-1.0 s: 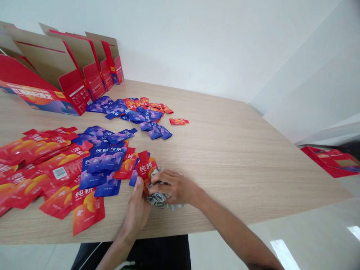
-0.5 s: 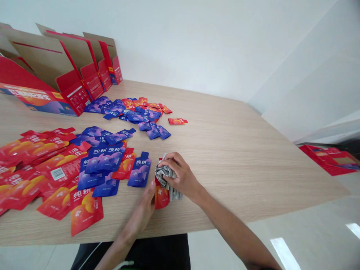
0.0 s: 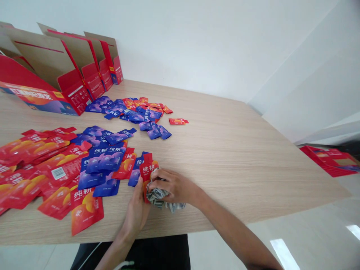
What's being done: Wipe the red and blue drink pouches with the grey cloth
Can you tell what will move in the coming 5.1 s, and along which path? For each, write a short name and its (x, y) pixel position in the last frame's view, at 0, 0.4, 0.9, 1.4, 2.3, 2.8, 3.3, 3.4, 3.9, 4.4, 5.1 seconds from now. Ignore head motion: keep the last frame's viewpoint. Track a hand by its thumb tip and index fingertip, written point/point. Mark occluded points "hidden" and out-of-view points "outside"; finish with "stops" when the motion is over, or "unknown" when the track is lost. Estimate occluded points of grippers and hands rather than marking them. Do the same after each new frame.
grey striped cloth: (161, 197) (170, 177) (164, 191) (167, 190) (165, 188) (168, 192) (173, 177) (172, 181) (173, 174) stops
red drink pouch: (149, 175) (162, 191) (151, 180) (154, 184) (155, 184) (154, 182) (159, 184) (161, 184) (157, 168) (146, 159) (130, 156)
left hand: (143, 175)/(153, 173) (152, 176)/(158, 171) (149, 175)/(156, 171) (153, 177)/(156, 169) (153, 178)/(156, 172) (156, 180)/(154, 168) unknown
right hand: (153, 198)/(148, 190) (165, 171)/(158, 165) (156, 191)/(151, 184) (162, 190)/(153, 185) (159, 186)/(153, 180) (161, 190)/(153, 186) (169, 170)/(161, 166) (168, 175)/(159, 172) (172, 167)/(164, 163) (174, 162)/(168, 158) (174, 163)/(168, 159)

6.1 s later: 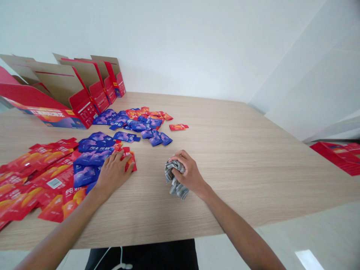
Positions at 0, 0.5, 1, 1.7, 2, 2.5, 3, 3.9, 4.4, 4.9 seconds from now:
grey striped cloth: (175, 177) (177, 175) (177, 176) (180, 171) (179, 174) (166, 188) (161, 196) (164, 192) (163, 195) (161, 204)
blue drink pouch: (148, 133) (148, 133) (148, 133) (151, 133) (155, 138) (159, 175) (152, 175) (157, 186) (154, 186) (152, 177)
left hand: (131, 162)/(130, 155) (135, 145)/(132, 137) (127, 151)/(124, 143) (151, 131)/(149, 133) (150, 139)/(154, 138) (160, 182)/(159, 173) (146, 178)/(151, 173) (149, 182)/(151, 177) (150, 181)/(155, 175) (144, 179)/(149, 173)
right hand: (175, 168)/(168, 164) (175, 166)/(169, 162) (175, 166)/(169, 162) (179, 161)/(174, 157) (177, 164)/(172, 159) (159, 182)/(154, 177) (155, 193)/(149, 190) (157, 186)/(152, 181) (156, 192)/(151, 189) (153, 201)/(149, 197)

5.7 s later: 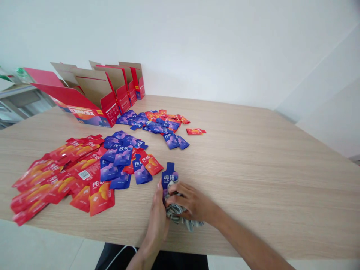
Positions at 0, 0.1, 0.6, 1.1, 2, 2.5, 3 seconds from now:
grey striped cloth: (179, 212) (179, 210) (181, 208) (190, 190) (183, 204) (180, 216) (186, 203)
blue drink pouch: (169, 181) (171, 182) (171, 184) (177, 195) (175, 200) (142, 185) hidden
left hand: (160, 182)/(166, 178) (163, 184)/(167, 180) (163, 184)/(168, 179) (173, 183)/(172, 178) (166, 182)/(179, 180) (124, 170)/(147, 168) unknown
right hand: (171, 210)/(166, 206) (172, 204)/(167, 200) (172, 203)/(168, 197) (189, 176)/(186, 173) (176, 193)/(172, 187) (175, 221)/(168, 209) (184, 203)/(175, 192)

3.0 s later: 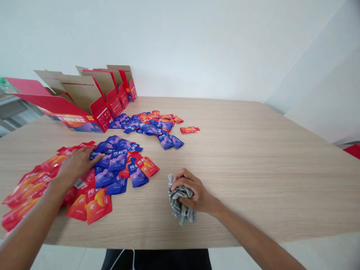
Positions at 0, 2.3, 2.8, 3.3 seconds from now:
grey striped cloth: (181, 201) (189, 179) (176, 196) (176, 194)
red drink pouch: (190, 130) hidden hidden (168, 187)
right hand: (179, 202)/(170, 192) (188, 173)/(184, 169) (173, 192)/(168, 187) (171, 193)/(166, 187)

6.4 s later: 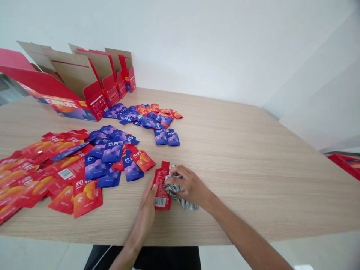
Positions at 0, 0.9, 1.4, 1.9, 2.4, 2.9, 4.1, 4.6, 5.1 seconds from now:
grey striped cloth: (178, 192) (178, 189) (187, 178) (177, 189) (169, 201) (176, 189) (177, 193) (179, 187) (180, 185)
red drink pouch: (163, 187) (168, 191) (167, 191) (161, 189) (161, 186) (167, 199) (159, 193) (78, 152) (81, 151)
left hand: (155, 184)/(157, 175) (157, 183)/(168, 180) (168, 190)/(169, 181) (157, 180)/(167, 174) (155, 181)/(168, 179) (164, 185)/(169, 179) (164, 186)/(163, 176) (87, 151)/(68, 135) unknown
right hand: (170, 188)/(165, 184) (172, 180)/(167, 177) (186, 172)/(181, 168) (175, 184)/(167, 182) (165, 202)/(158, 200) (170, 185)/(163, 182) (171, 190)/(164, 189) (175, 179)/(168, 176) (175, 178)/(169, 175)

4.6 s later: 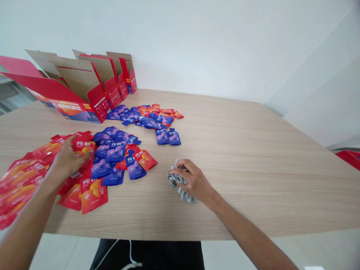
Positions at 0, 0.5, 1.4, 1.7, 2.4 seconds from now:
grey striped cloth: (180, 184) (181, 182) (184, 177) (185, 176) (172, 197)
blue drink pouch: (162, 137) (162, 137) (163, 135) (163, 139) (164, 180)
right hand: (176, 177)/(170, 174) (176, 176)/(170, 173) (180, 171)/(174, 167) (183, 169)/(177, 165) (166, 194)/(160, 193)

